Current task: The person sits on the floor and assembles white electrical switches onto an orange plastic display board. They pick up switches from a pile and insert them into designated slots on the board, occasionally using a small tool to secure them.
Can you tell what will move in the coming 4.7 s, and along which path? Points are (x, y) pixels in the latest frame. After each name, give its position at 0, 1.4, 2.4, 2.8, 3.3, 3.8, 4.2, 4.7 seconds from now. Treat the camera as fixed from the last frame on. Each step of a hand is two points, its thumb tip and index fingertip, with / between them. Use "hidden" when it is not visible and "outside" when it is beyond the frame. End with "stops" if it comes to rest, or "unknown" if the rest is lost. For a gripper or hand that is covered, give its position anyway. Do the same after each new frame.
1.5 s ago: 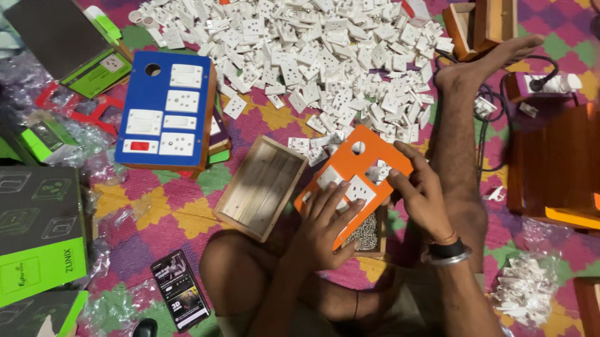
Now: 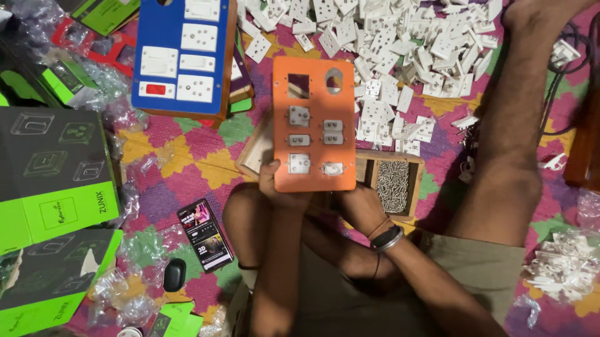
orange switch board panel: (314, 124) (356, 141) (343, 134) (315, 126) (330, 127) (332, 130) (360, 142) (377, 156)
left hand: (274, 164)/(288, 133) (316, 169)/(338, 159) (301, 165)/(318, 151) (276, 162)/(291, 134) (293, 156)/(309, 135) (298, 150)/(315, 132) (323, 161)/(341, 150) (339, 173)/(363, 144)
right hand: (338, 200)/(337, 197) (361, 142)/(362, 139) (386, 152)/(384, 149) (344, 195)/(340, 192) (342, 196)/(340, 189) (348, 203)/(346, 198) (392, 159)/(391, 159) (375, 136)/(372, 138)

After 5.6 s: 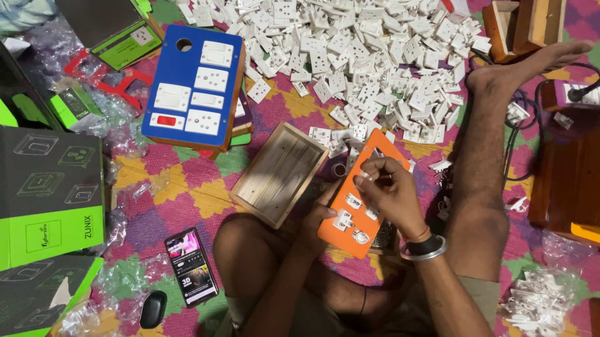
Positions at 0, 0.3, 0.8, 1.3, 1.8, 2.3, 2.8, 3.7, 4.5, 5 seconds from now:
orange switch board panel: (365, 194) (364, 194) (366, 195) (366, 201) (368, 203) (370, 203) (369, 204) (375, 206) stops
left hand: (329, 211)/(351, 180) (333, 215)/(353, 182) (336, 215)/(356, 180) (339, 216)/(361, 184) (341, 218)/(362, 186) (338, 213)/(359, 186) (340, 217)/(363, 188) (343, 222)/(366, 190) (346, 225)/(369, 190) (346, 227)/(369, 190)
right hand: (364, 175)/(366, 173) (364, 175)/(370, 170) (373, 176)/(372, 173) (372, 179)/(377, 178) (373, 182)/(377, 179) (374, 180)/(375, 182) (375, 187)/(375, 186) (379, 181)/(388, 182) (381, 186)/(395, 188) (383, 187)/(391, 190)

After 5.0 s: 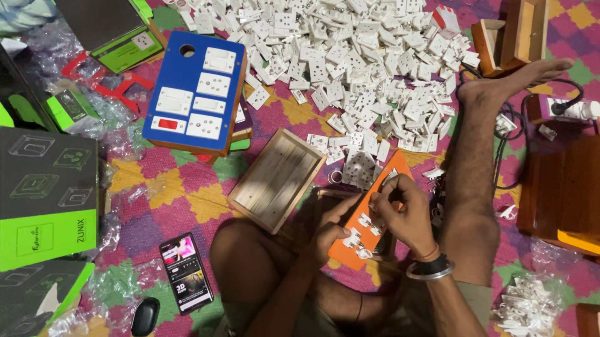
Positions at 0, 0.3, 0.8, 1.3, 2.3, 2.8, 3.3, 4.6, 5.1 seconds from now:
orange switch board panel: (371, 210) (376, 203) (398, 184) (329, 183) (316, 177) (344, 182) (307, 162) (279, 147) (275, 149)
left hand: (343, 233)/(365, 197) (353, 242)/(366, 197) (332, 212)/(315, 175) (288, 175)/(300, 162) (276, 169)/(298, 158) (283, 184)/(307, 174) (247, 169)/(273, 156) (219, 179)/(239, 155) (217, 180)/(237, 156)
right hand: (379, 194)/(386, 197) (396, 182)/(395, 190) (429, 204)/(421, 194) (599, 45)/(564, 47) outside/(597, 42) (399, 193)/(394, 184) (395, 191)/(388, 191) (332, 152)/(330, 140) (310, 143)/(314, 134)

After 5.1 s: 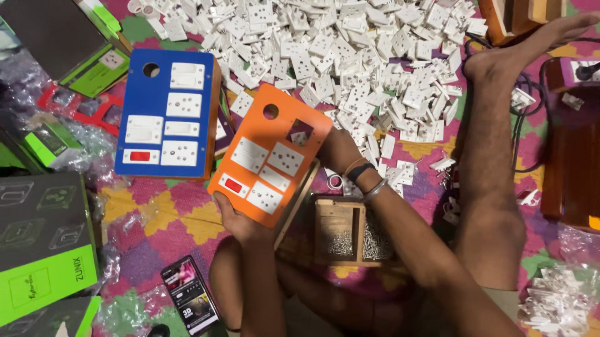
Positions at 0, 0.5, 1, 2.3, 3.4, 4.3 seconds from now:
orange switch board panel: (270, 154) (269, 167) (299, 168) (347, 183) (346, 183) (293, 167)
narrow white switch: hidden hidden hidden (383, 188) (382, 184) (320, 155)
left hand: (214, 195)/(230, 167) (212, 204)/(237, 172) (228, 205)/(250, 182) (286, 187)/(311, 174) (284, 189)/(311, 177) (232, 197)/(254, 174)
right hand: (306, 144)/(310, 134) (291, 110)/(296, 98) (341, 78)/(349, 78) (380, 194)/(389, 181) (384, 192)/(389, 180) (367, 93)/(362, 92)

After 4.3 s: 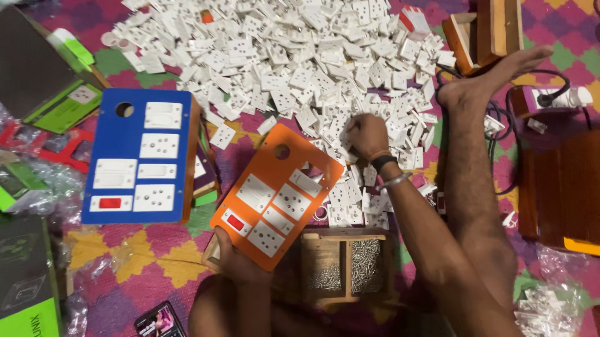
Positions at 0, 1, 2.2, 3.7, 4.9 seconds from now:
orange switch board panel: (277, 197) (288, 200) (324, 207) (329, 211) (339, 215)
narrow white switch: (305, 183) (321, 189) (360, 208) (367, 211) (375, 220)
narrow white switch: hidden (368, 120) (373, 205) (381, 207) (386, 208)
left hand: (214, 231)/(237, 205) (226, 231)/(249, 207) (261, 221)/(285, 205) (265, 221)/(288, 205) (279, 222)/(302, 207)
right hand: (348, 121)/(343, 119) (371, 121)/(360, 111) (379, 214)/(381, 201) (379, 212)/(391, 217) (381, 239)/(371, 206)

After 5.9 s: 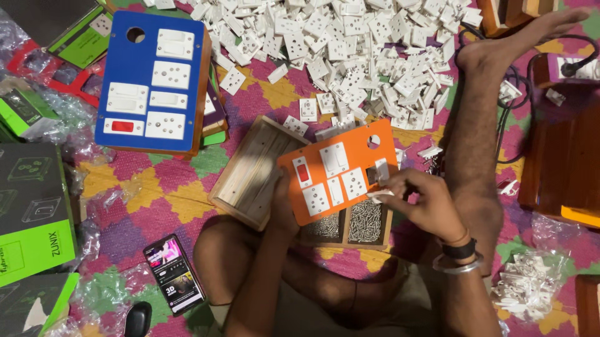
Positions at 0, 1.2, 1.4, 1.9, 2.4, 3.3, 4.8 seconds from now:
orange switch board panel: (338, 171) (316, 153) (321, 156) (325, 161) (328, 163) (316, 154) (333, 166)
narrow white switch: (380, 195) (352, 153) (356, 157) (360, 163) (363, 165) (349, 151) (365, 167)
narrow white switch: (382, 170) (363, 146) (367, 151) (371, 157) (374, 160) (360, 144) (377, 162)
left hand: (282, 169)/(304, 161) (252, 165)/(275, 148) (257, 166)/(278, 149) (263, 166)/(284, 152) (266, 167)/(291, 154) (259, 167)/(282, 153) (274, 169)/(299, 157)
right hand: (384, 197)/(387, 184) (357, 225)/(360, 211) (360, 224)/(361, 218) (381, 203)/(377, 199) (390, 175)/(385, 169) (358, 223)/(365, 212) (376, 183)/(374, 178)

